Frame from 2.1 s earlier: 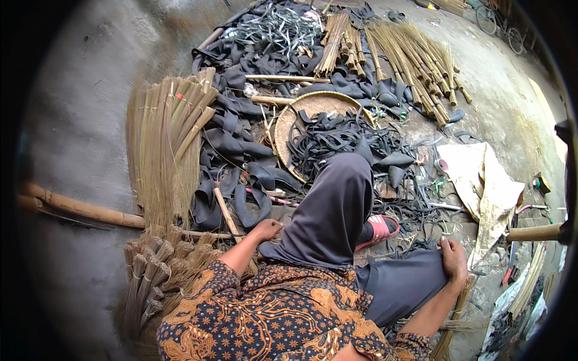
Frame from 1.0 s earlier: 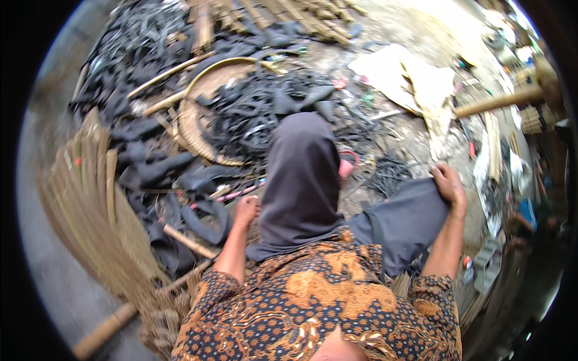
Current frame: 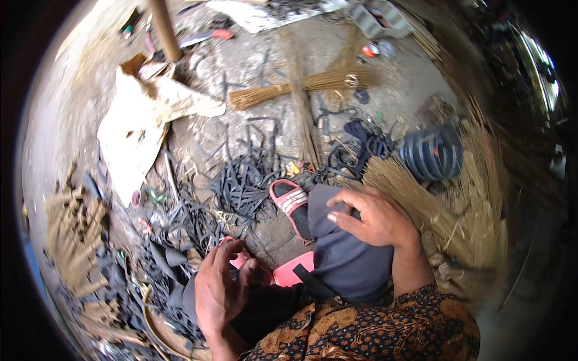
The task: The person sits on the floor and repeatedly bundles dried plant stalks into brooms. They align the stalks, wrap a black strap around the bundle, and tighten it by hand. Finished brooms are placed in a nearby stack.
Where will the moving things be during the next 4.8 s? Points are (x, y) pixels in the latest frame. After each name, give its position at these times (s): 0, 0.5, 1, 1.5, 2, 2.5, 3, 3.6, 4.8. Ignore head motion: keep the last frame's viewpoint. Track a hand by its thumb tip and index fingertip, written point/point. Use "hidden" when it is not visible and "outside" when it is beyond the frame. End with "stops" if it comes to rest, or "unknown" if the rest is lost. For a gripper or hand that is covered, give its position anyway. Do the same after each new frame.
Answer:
bundle of dried stalks: hidden hidden hidden (418, 349) (429, 344) (432, 316) (475, 275) (469, 266) (462, 214)
left hand: (248, 264)/(237, 245) (314, 174)/(318, 161) (283, 122)/(274, 122) (254, 130)/(246, 129) (247, 128)/(244, 127) (251, 122)/(245, 122) (398, 181)/(388, 165) (495, 126)/(473, 89) (233, 154)/(238, 131)
right hand: (332, 216)/(335, 203) (436, 212)/(442, 202) (416, 335)/(417, 338) (382, 360)/outside (404, 348)/(402, 347) (436, 315)/(428, 305) (457, 291)/(461, 273) (362, 277)/(374, 243) (494, 224)/(493, 217)

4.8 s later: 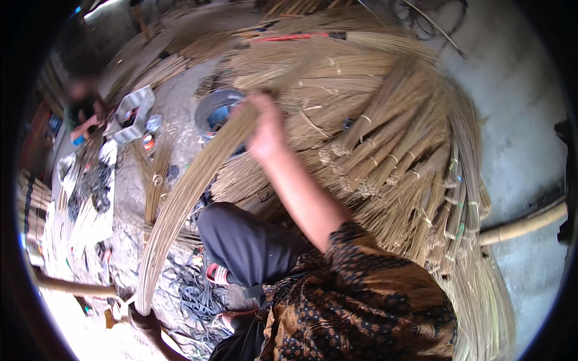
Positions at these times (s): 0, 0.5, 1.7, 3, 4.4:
bundle of dried stalks: (201, 171) (116, 270) (190, 288) (186, 297) (127, 278)
bundle of dried stalks: hidden hidden hidden (185, 281) (169, 247)
left hand: (145, 308)/(134, 301) (176, 296)/(178, 300) (222, 292)/(222, 287) (218, 293)/(223, 297) (195, 297)/(196, 295)
right hand: (252, 99)/(248, 97) (249, 123)/(246, 120) (214, 289)/(218, 290) (217, 291)/(221, 291) (114, 290)/(112, 286)

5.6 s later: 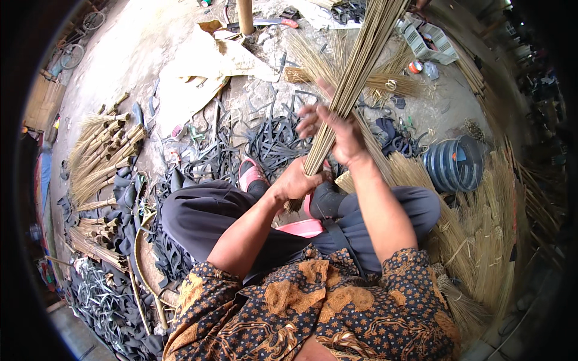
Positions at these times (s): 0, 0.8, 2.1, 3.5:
bundle of dried stalks: (350, 86) (276, 54) (315, 48) (388, 137)
black rubber strap: hidden (308, 146) (312, 130) (322, 165)
left hand: (324, 179)/(325, 174) (263, 101)/(250, 96) (268, 106)/(253, 105) (321, 196)/(316, 186)
right hand: (322, 106)/(313, 90) (301, 134)/(301, 136) (321, 123)/(312, 131) (321, 144)/(321, 137)

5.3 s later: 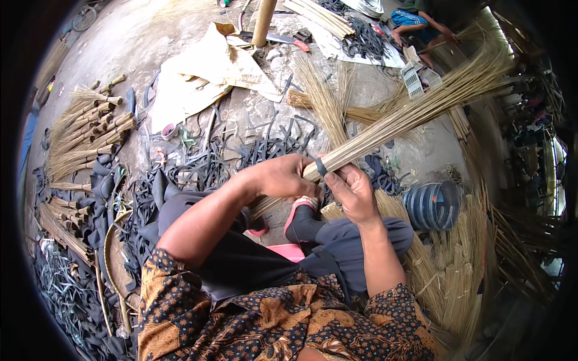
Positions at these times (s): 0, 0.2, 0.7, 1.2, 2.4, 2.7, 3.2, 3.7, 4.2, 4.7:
bundle of dried stalks: (384, 129) (393, 137) (365, 122) (405, 150) (361, 106) (348, 63) (348, 80) (296, 58) (225, 56) (237, 15)
black rubber strap: (321, 168) (320, 169) (311, 155) (316, 185) (325, 142) (306, 125) (306, 131) (305, 150) (281, 160) (272, 85)
left hand: (321, 196)/(319, 187) (320, 199)/(320, 183) (308, 158)/(292, 144) (327, 186)/(324, 206) (327, 151)/(318, 147) (309, 132)/(305, 126) (311, 139)/(308, 142) (331, 118)/(319, 100) (259, 70)/(261, 95) (275, 28)/(261, 43)
right hand: (328, 175)/(318, 158) (327, 172)/(318, 162) (327, 177)/(323, 191) (333, 179)/(327, 173) (334, 157)/(338, 162) (319, 142)/(325, 140) (323, 140)/(329, 134) (284, 176)/(296, 169) (276, 184)/(290, 186) (365, 172)/(376, 147)

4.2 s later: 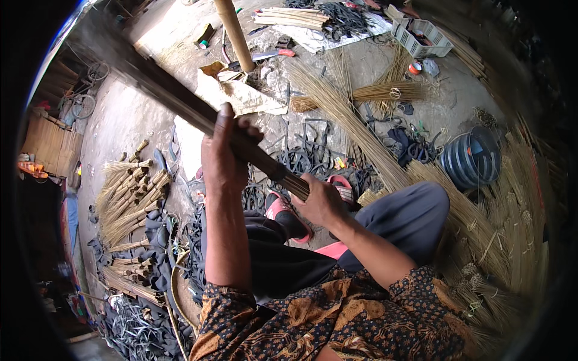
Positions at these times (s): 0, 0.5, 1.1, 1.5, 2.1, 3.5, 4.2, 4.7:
bundle of dried stalks: (194, 110) (186, 74) (209, 103) (74, 146) hidden hidden hidden hidden
bundle of dried stalks: (359, 134) (359, 134) (359, 134) (359, 134) (350, 134) (268, 137) (292, 126) (238, 141)
black rubber strap: (278, 172) (245, 112) (250, 132) (97, 138) hidden hidden hidden hidden
left hand: (219, 111)/(231, 128) (222, 65)/(218, 84) (251, 124)/(247, 123) (83, 157)/(82, 155) (165, 206)/(170, 208) (324, 177)/(320, 176) (304, 208)/(272, 168) (282, 179)/(281, 192)
right hand: (290, 194)/(304, 191) (369, 153)/(372, 124) (381, 151)/(383, 134) (381, 147)/(407, 125) (371, 169)/(380, 154) (290, 197)/(291, 187) (286, 169)/(286, 173) (304, 116)/(305, 117)

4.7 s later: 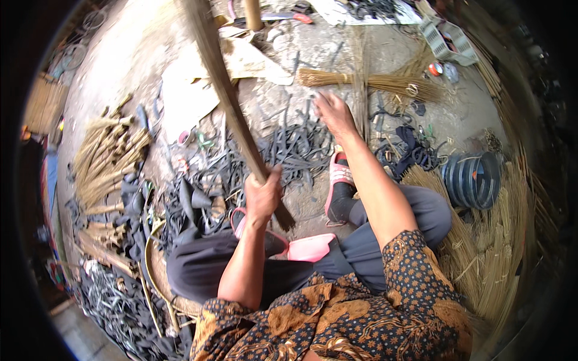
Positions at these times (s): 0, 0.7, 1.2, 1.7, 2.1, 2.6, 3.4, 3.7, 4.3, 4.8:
bundle of dried stalks: (233, 113) (222, 99) (230, 105) (217, 116) (267, 116) (286, 130) (350, 104) (343, 110) (324, 103) (255, 81)
thin bunch of loose stalks: (360, 90) (357, 92) (365, 68) (229, 128) hidden hidden hidden hidden hidden hidden
left hand: (278, 166)/(275, 181) (279, 176)/(275, 185) (279, 167)/(278, 179) (265, 169)/(255, 160) (296, 206)/(287, 203) (307, 200)/(304, 185) (323, 204)/(315, 198) (334, 214)/(329, 213) (302, 211)/(295, 201) (230, 167)/(221, 159)
right hand: (315, 96)/(314, 96) (349, 131)/(364, 128) (356, 110)/(358, 117) (277, 188)/(277, 189) (246, 185)/(253, 126) (259, 194)/(265, 189) (318, 128)/(310, 119) (299, 168)/(295, 167) (285, 147)/(280, 137) (265, 109)/(255, 101)

